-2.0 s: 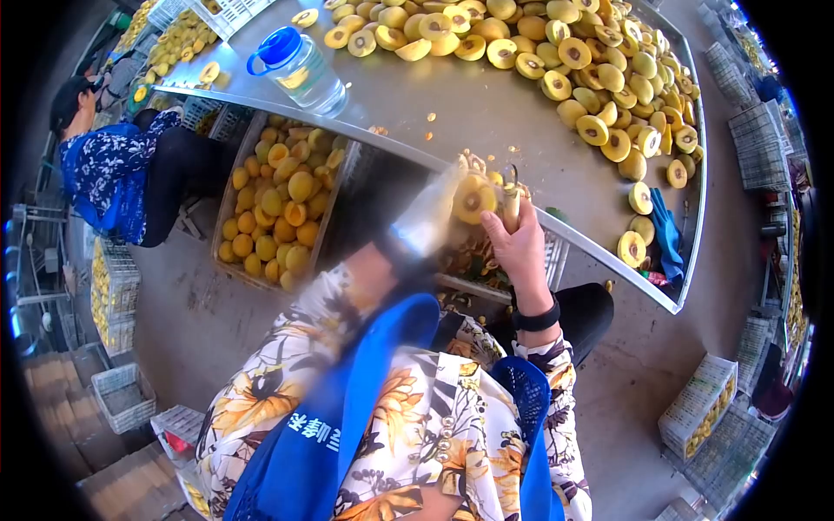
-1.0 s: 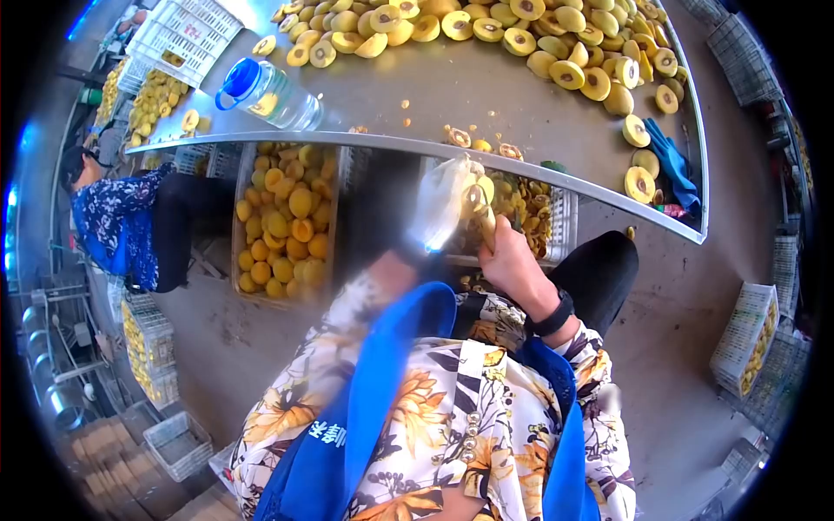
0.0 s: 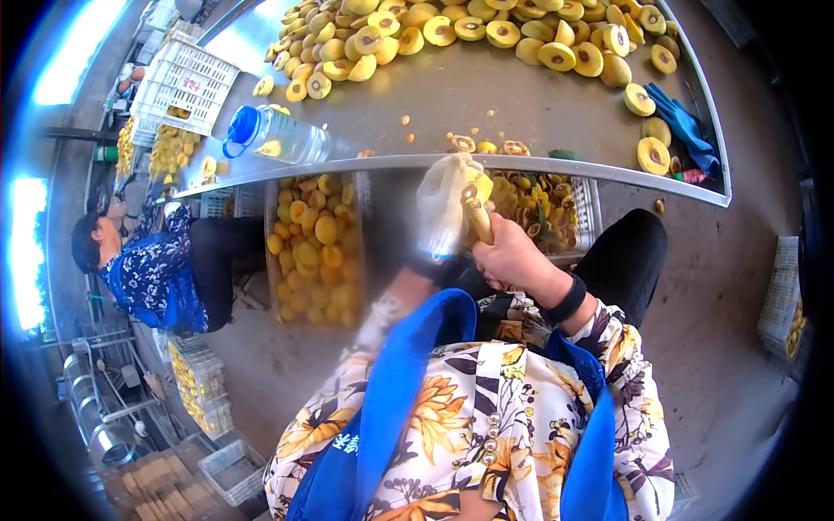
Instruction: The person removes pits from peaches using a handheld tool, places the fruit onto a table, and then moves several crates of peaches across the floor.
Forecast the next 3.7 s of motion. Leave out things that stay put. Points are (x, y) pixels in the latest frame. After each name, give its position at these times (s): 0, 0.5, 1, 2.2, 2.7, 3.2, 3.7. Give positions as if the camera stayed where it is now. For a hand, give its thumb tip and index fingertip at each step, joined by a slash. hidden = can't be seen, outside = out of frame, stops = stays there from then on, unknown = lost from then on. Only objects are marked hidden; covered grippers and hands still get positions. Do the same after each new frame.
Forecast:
wooden-handled pitting tool: (480, 220) (469, 232) (468, 237) hidden hidden (470, 234) (451, 229)
yellow peach half with pit: (476, 190) (469, 204) (471, 207) (415, 223) (331, 243) hidden hidden
left hand: (453, 162)/(470, 160) (449, 171)/(470, 178) (449, 172)/(469, 181) (395, 221)/(412, 210) (316, 238)/(320, 227) (335, 229)/(316, 212) (326, 169)/(316, 167)
right hand: (477, 246)/(477, 240) (461, 266)/(460, 261) (459, 266)/(457, 263) (433, 229)/(437, 225) (476, 215)/(482, 220) (460, 247)/(469, 235) (443, 242)/(448, 227)

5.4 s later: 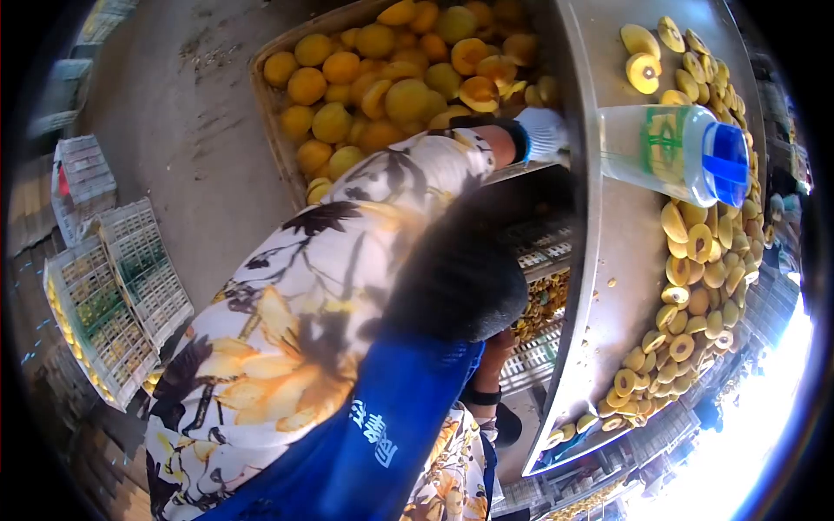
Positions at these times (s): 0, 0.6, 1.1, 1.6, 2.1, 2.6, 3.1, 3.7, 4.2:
left hand: (562, 151)/(562, 132) (567, 136)/(558, 127) (554, 140)/(553, 125) (511, 146)/(511, 137) (541, 147)/(541, 143) (524, 85)/(528, 80) (518, 166)/(522, 163) (518, 113)/(520, 103) (495, 171)/(500, 158)

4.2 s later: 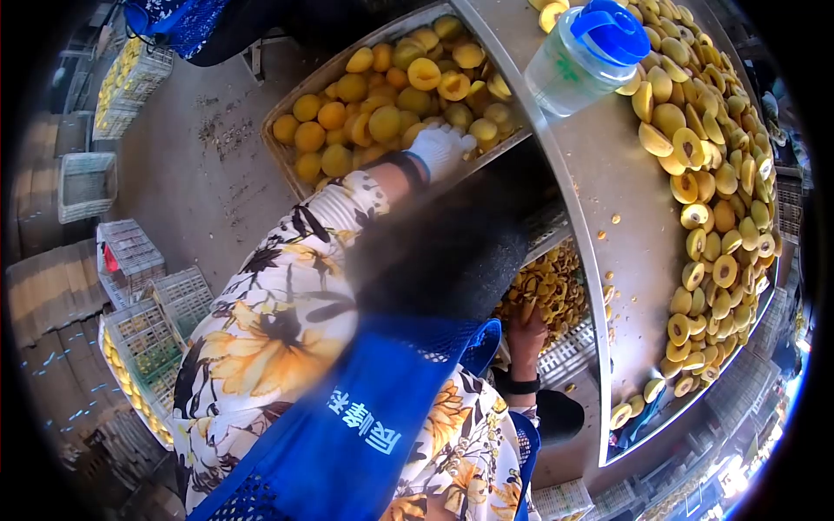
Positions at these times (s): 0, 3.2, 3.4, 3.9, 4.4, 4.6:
yellow peach half: hidden hidden hidden hidden (436, 50) (422, 22)
left hand: (467, 154)/(470, 143) (453, 47)/(438, 36) (453, 64)/(446, 52) (450, 64)/(444, 60) (443, 52)/(437, 47) (428, 9)/(421, 12)
right hand: (515, 305)/(527, 305) (499, 290)/(506, 280) (501, 288)/(511, 277) (502, 278)/(511, 261) (505, 279)/(514, 269) (503, 272)/(509, 260)

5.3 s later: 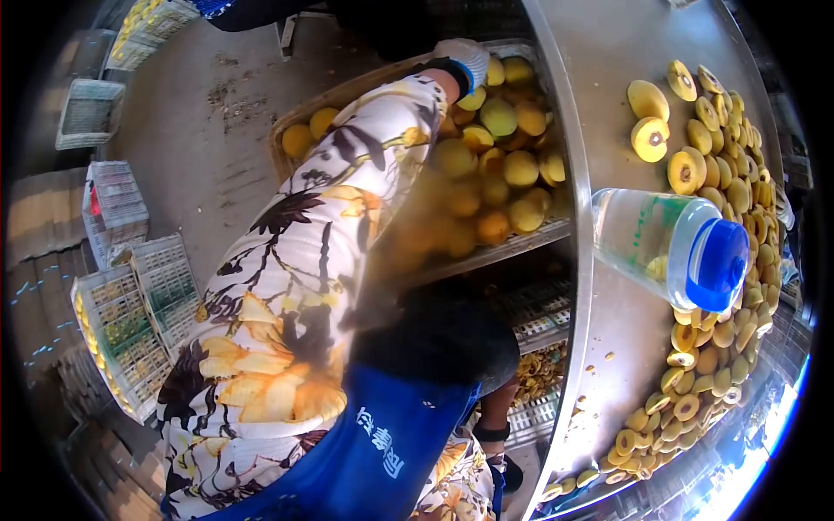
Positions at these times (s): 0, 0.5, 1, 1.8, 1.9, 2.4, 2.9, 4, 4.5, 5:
yellow peach half: hidden hidden hidden hidden hidden hidden hidden hidden (498, 119) (470, 62)
left hand: (485, 77)/(474, 65) (414, 201)/(432, 176) (499, 121)/(502, 84) (508, 87)/(515, 78) (462, 79)/(457, 66) (508, 119)/(499, 96) (522, 145)/(519, 122) (507, 161)/(507, 152) (496, 149)/(491, 125) (462, 77)/(478, 54)

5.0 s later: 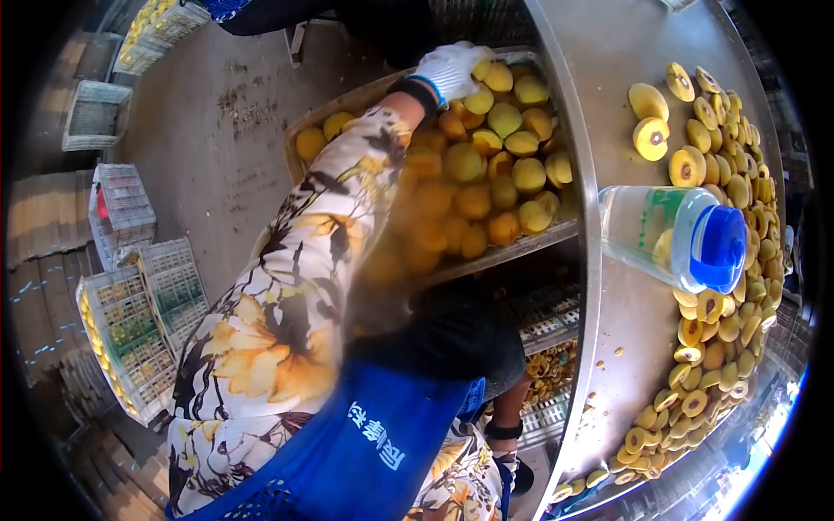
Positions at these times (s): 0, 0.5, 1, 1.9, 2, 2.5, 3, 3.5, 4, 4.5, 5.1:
left hand: (472, 82)/(487, 60) (477, 78)/(477, 74) (510, 47)/(500, 30) (516, 123)/(506, 106) (489, 152)/(483, 144) (452, 122)/(453, 114) (442, 62)/(422, 34) (444, 88)/(428, 50) (470, 175)/(461, 156) (445, 131)/(452, 125) (467, 130)/(449, 113)
right hand: (493, 364)/(504, 351) (491, 360)/(501, 346) (498, 360)/(511, 353) (521, 354)/(527, 351) (523, 356)/(527, 351) (508, 354)/(518, 343) (503, 354)/(512, 337) (505, 345)/(514, 333) (508, 357)/(520, 355) (509, 356)/(519, 352) (514, 363)/(529, 354)

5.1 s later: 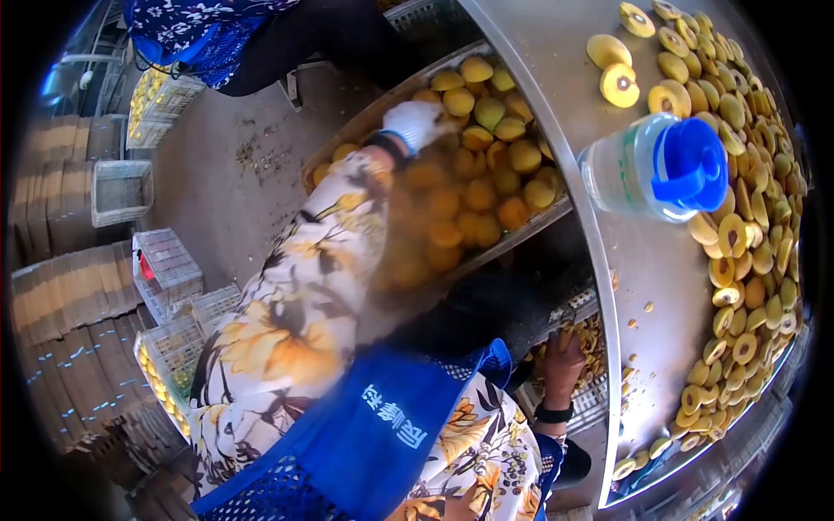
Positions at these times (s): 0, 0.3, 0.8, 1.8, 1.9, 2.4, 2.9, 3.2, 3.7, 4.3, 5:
wooden-handled pitting tool: (564, 337) (551, 336) (553, 341) (548, 345) (549, 346) (546, 366) (536, 370) (533, 367) (540, 373) stops
yellow peach half: hidden hidden (441, 107) (458, 102) stops
left hand: (452, 132)/(433, 120) (420, 177)/(418, 163) (445, 120)/(432, 96) (495, 163)/(492, 147) (498, 160)/(500, 149) (420, 162)/(412, 152) (454, 221)/(454, 204) (468, 174)/(468, 151) (476, 156)/(474, 144) (413, 198)/(405, 171) (427, 185)/(429, 175)
right hand: (546, 337)/(559, 326) (536, 340)/(542, 335) (540, 341)/(550, 334) (537, 347)/(547, 337) (538, 346)/(548, 337) (528, 365)/(540, 357) (525, 370)/(539, 361) stops

